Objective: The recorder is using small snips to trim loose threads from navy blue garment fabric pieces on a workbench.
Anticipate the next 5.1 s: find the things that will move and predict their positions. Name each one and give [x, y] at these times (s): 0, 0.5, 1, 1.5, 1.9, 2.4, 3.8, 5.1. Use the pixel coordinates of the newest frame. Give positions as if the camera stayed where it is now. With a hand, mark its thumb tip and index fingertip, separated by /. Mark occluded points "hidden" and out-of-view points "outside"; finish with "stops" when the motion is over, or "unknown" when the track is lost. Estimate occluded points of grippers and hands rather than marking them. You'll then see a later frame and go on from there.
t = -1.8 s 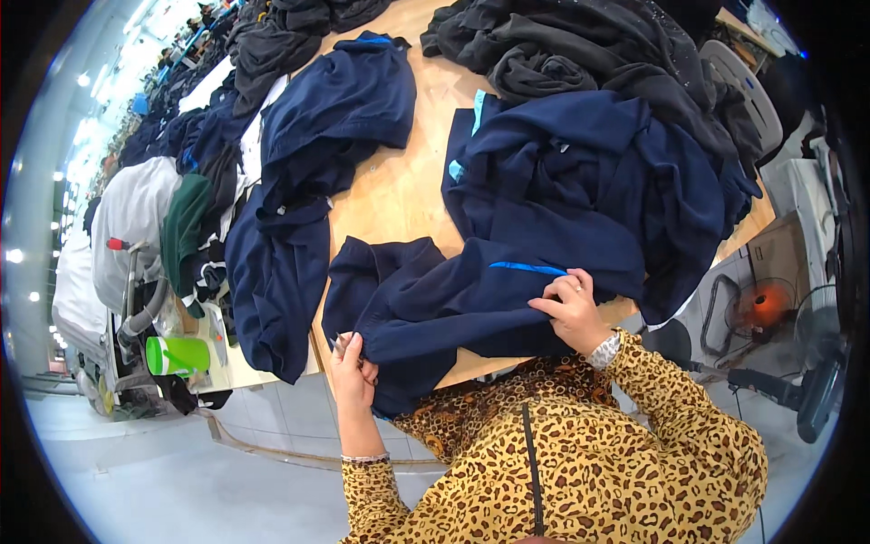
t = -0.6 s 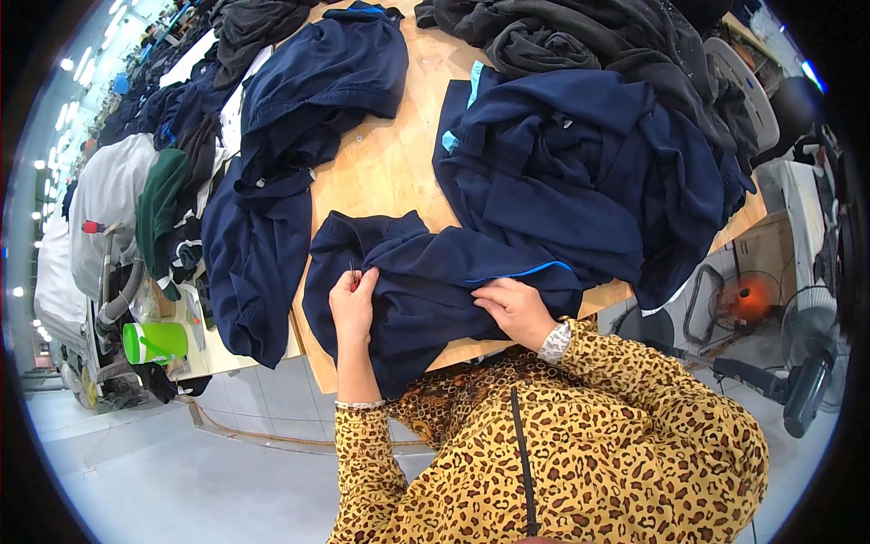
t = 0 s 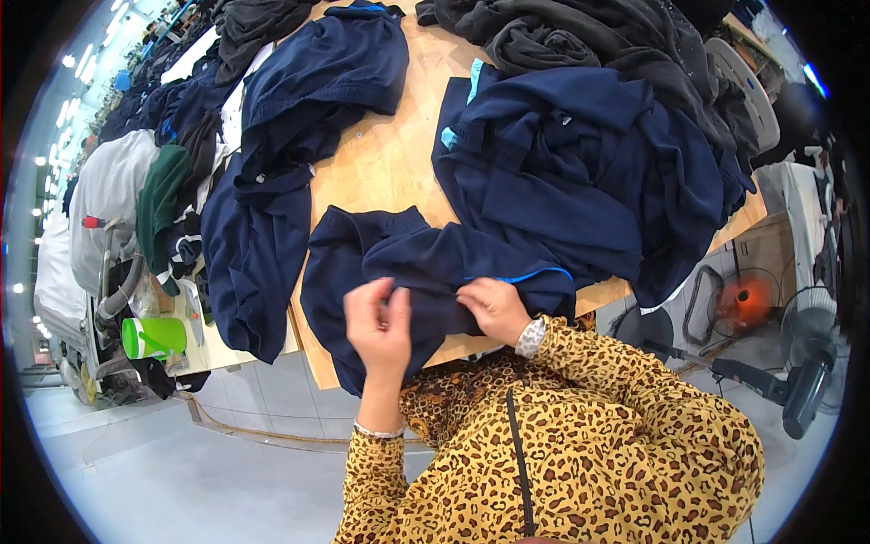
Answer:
navy trousers with blue piping: [421, 279] [421, 268] [420, 264] [422, 270] [422, 271] [417, 279] [405, 289] [410, 284]
small thread snips: [383, 307] [433, 304] [441, 288] [467, 299] [470, 300] [333, 315] [357, 332] [401, 336]
left hand: [406, 291]/[391, 281] [450, 293]/[446, 279] [460, 294]/[440, 271] [472, 309]/[458, 292] [473, 310]/[461, 299] [372, 298]/[356, 289] [394, 323]/[384, 315] [433, 324]/[425, 311]
right hand: [462, 299]/[461, 294] [478, 275]/[473, 277] [495, 260]/[487, 264] [483, 274]/[482, 273] [481, 281]/[478, 276] [506, 302]/[513, 306] [429, 312]/[414, 282] [440, 285]/[438, 273]

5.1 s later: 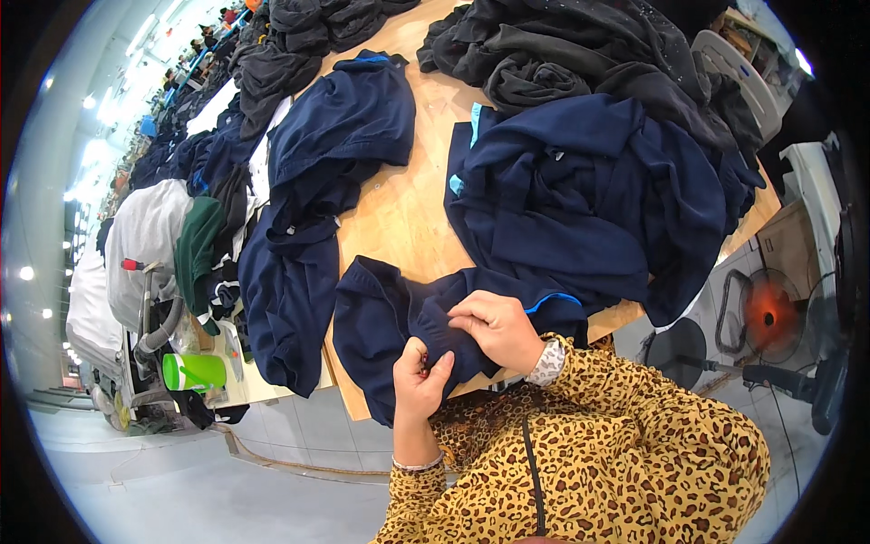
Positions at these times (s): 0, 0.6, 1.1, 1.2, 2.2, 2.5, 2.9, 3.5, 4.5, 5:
small thread snips: [423, 366] [400, 350] [400, 345] [402, 348] [407, 352] [412, 360] [412, 364] [415, 358] [417, 340] [416, 341]
left hand: [451, 354]/[443, 344] [435, 341]/[424, 337] [433, 335]/[420, 338] [438, 337]/[420, 342] [441, 338]/[421, 345] [446, 345]/[425, 352] [443, 353]/[421, 360] [430, 347]/[421, 348] [435, 318]/[432, 324] [432, 316]/[429, 321]
right hand: [454, 320]/[453, 309] [457, 326]/[451, 304] [461, 323]/[452, 308] [460, 322]/[453, 310] [459, 317]/[458, 322] [468, 308]/[464, 313] [464, 322]/[455, 314] [453, 336]/[453, 329] [451, 328]/[459, 315] [457, 315]/[459, 311]

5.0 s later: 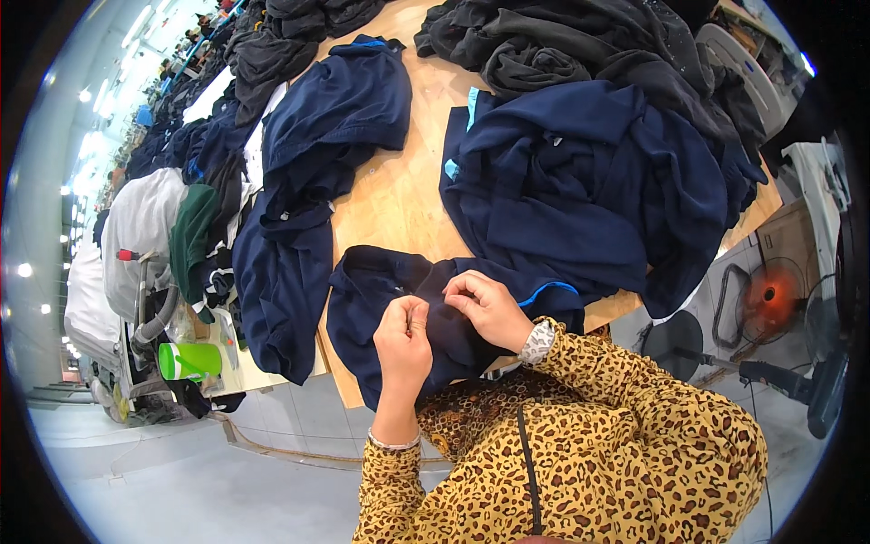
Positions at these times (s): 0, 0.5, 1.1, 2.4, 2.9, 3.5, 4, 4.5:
navy trousers with blue piping: [432, 310] [434, 312] [422, 304] [442, 315] [441, 314] [430, 325] [431, 325] [404, 319]
small thread snips: [408, 328] [404, 322] [442, 326] hidden [403, 294] [403, 312] [404, 303] [417, 310]
left hand: [425, 303]/[421, 308] [421, 309]/[412, 305] [453, 336]/[433, 324] [433, 278]/[428, 270] [423, 280]/[425, 283] [422, 297]/[417, 292] [427, 289]/[430, 293] [431, 315]/[409, 300]
right hand: [450, 302]/[452, 298] [443, 305]/[445, 303] [451, 295]/[453, 300] [449, 271]/[436, 248] [451, 269]/[437, 253] [432, 293]/[423, 268] [442, 295]/[429, 280] [443, 291]/[433, 264]

